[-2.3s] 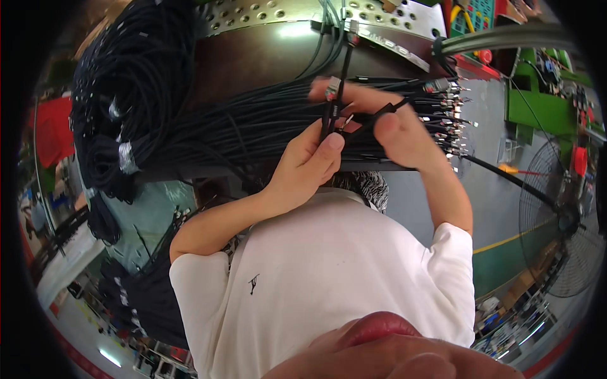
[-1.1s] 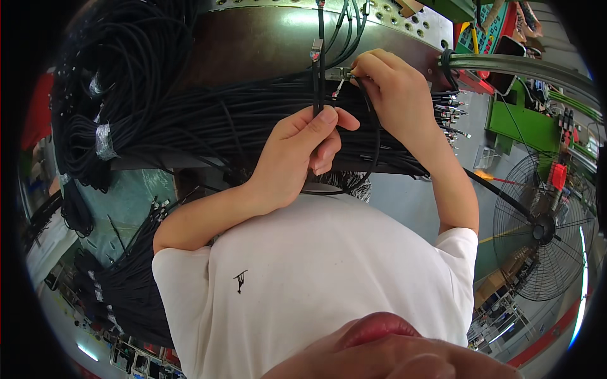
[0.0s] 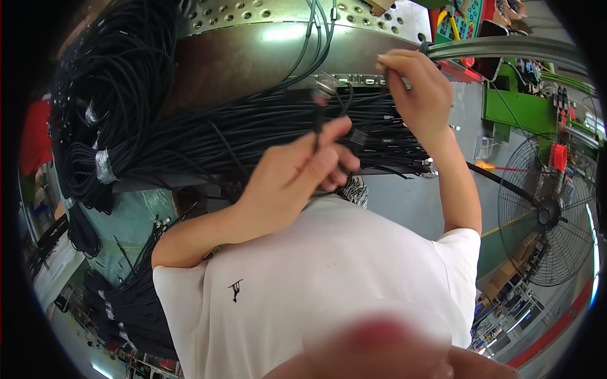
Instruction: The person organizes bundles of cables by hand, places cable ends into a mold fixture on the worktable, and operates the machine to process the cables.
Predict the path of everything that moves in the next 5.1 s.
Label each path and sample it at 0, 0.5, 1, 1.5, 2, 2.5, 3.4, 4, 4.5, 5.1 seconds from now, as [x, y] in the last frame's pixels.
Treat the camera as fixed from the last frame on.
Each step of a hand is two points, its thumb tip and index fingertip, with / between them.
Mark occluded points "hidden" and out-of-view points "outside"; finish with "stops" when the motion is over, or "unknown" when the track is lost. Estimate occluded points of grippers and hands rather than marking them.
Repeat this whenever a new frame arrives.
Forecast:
slotted metal fixture bar: [358, 81] [350, 80] [355, 79] [349, 79] [350, 77] [346, 76] [346, 76] [333, 82] hidden hidden
slotted metal fixture bar: hidden hidden hidden hidden hidden hidden [239, 7] [299, 27] stops
small bunch of black cables: [320, 128] [341, 103] [376, 115] [362, 117] [362, 111] [357, 117] [357, 117] [345, 117] [283, 2] [302, 12]
small bunch of black cables: [319, 33] [319, 33] [319, 33] [319, 33] [319, 33] [315, 19] [124, 79] hidden hidden hidden
black plastic sprue: hidden hidden hidden hidden hidden hidden [245, 4] [300, 37] stops
left hand: [337, 149]/[350, 134] [329, 99]/[356, 120] [372, 144]/[366, 159] [315, 111]/[319, 106] outside outside/[343, 0] [55, 90]/[57, 105] [263, 84]/[272, 99] outside outside
right hand: [376, 71]/[373, 64] [378, 82]/[379, 76] [394, 83]/[393, 73] [391, 86]/[400, 81] [401, 90]/[396, 82] outside [305, 14]/[309, 15] [361, 87]/[359, 74] outside outside

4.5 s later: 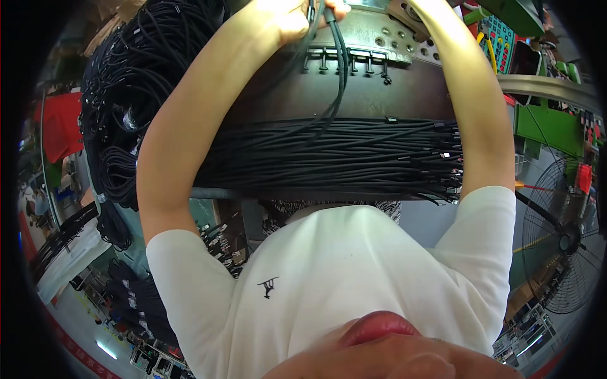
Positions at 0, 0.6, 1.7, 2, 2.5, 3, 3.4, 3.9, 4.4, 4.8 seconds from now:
slotted metal fixture bar: [353, 52] [353, 52] [353, 52] [353, 52] [353, 52] [353, 52] [353, 52] [337, 59] [370, 60] [370, 60]
small bunch of black cables: [327, 24] [347, 36] [349, 36] [351, 42] stops
black plastic sprue: [349, 63] [349, 63] [349, 63] [349, 63] [349, 63] [349, 63] [349, 63] [344, 48] [436, 70] hidden
left hand: outside outside outside [270, 227]/[277, 211] [251, 185]/[244, 168] [258, 188]/[252, 174] [381, 202]/[387, 178] [277, 52]/[276, 28] [315, 126]/[308, 78] [302, 135]/[298, 124]
right hand: outside outside outside [497, 179]/[508, 168] [418, 186]/[422, 174] [424, 183]/[425, 172] [426, 99]/[425, 70] [374, 57]/[379, 47] [448, 84]/[453, 74] [494, 164]/[501, 156]

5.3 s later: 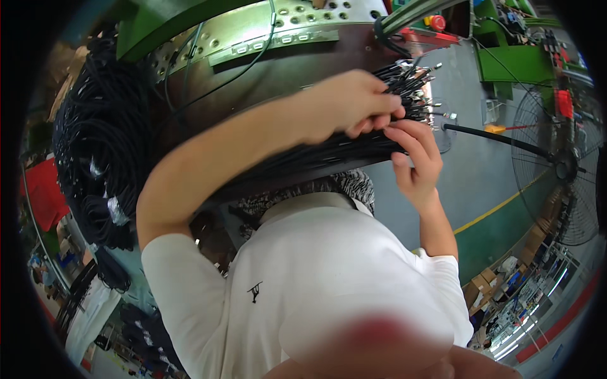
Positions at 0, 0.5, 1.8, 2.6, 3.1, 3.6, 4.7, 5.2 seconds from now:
slotted metal fixture bar: [273, 44] [273, 44] [257, 98] [267, 93] [273, 91] stops
small bunch of black cables: [193, 49] [193, 49] [193, 49] [193, 49] [193, 49] [193, 49] [262, 32] [256, 58]
small bunch of black cables: [396, 102] [251, 133] [249, 138] [283, 138] [298, 129] [306, 120] [301, 122] [301, 122]
left hand: [397, 107]/[392, 121] [265, 140]/[290, 139] [263, 138]/[293, 149] [306, 166]/[315, 181] [321, 159]/[323, 178] [314, 160]/[305, 158] outside [239, 35]/[260, 48]
right hand: [388, 148]/[388, 130] [281, 106]/[264, 98] [292, 99]/[273, 96] [320, 82]/[305, 73] [324, 76]/[320, 69] [341, 77]/[337, 70] outside outside

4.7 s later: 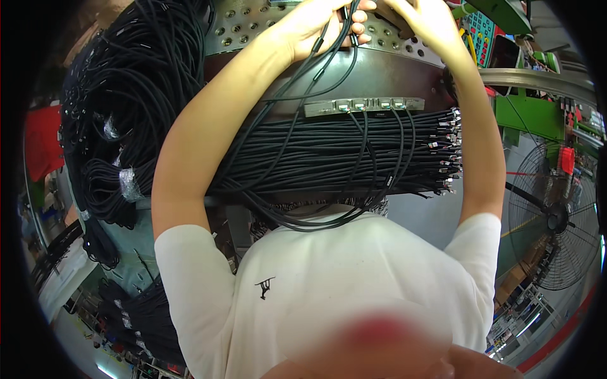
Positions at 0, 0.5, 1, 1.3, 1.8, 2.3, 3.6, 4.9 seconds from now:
slotted metal fixture bar: [364, 105] [364, 105] [364, 105] [331, 37] hidden hidden hidden hidden
small bunch of black cables: [337, 38] [339, 65] [142, 80] hidden hidden hidden hidden hidden
small bunch of black cables: [379, 142] [379, 142] [379, 142] [369, 137] [320, 22] [337, 34] [336, 40] [336, 40]
left hand: outside/[359, 7] [342, 39]/[358, 61] [97, 95]/[130, 103] [372, 109]/[380, 133] outside outside [230, 200]/[229, 187] [388, 177]/[385, 125]
right hand: [389, 11]/outside outside [368, 84]/[370, 55] [366, 50]/[364, 29] outside outside [406, 189]/[411, 173] [376, 58]/[382, 26]

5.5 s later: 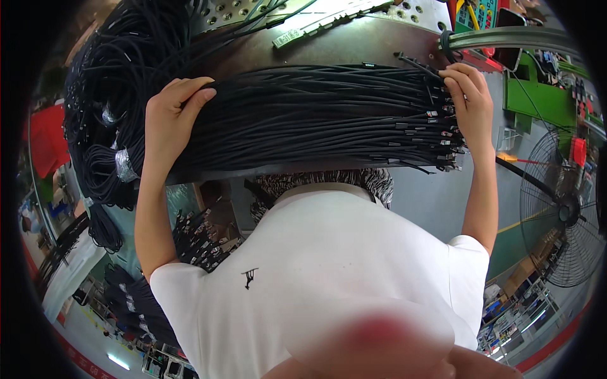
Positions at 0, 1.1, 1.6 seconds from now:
small bunch of black cables: hidden [434, 100] [310, 94]
left hand: [210, 93]/[209, 83] [437, 119]/[437, 122] [310, 97]/[334, 108]
right hand: [450, 84]/[449, 73] [461, 127]/[442, 117] [344, 17]/outside

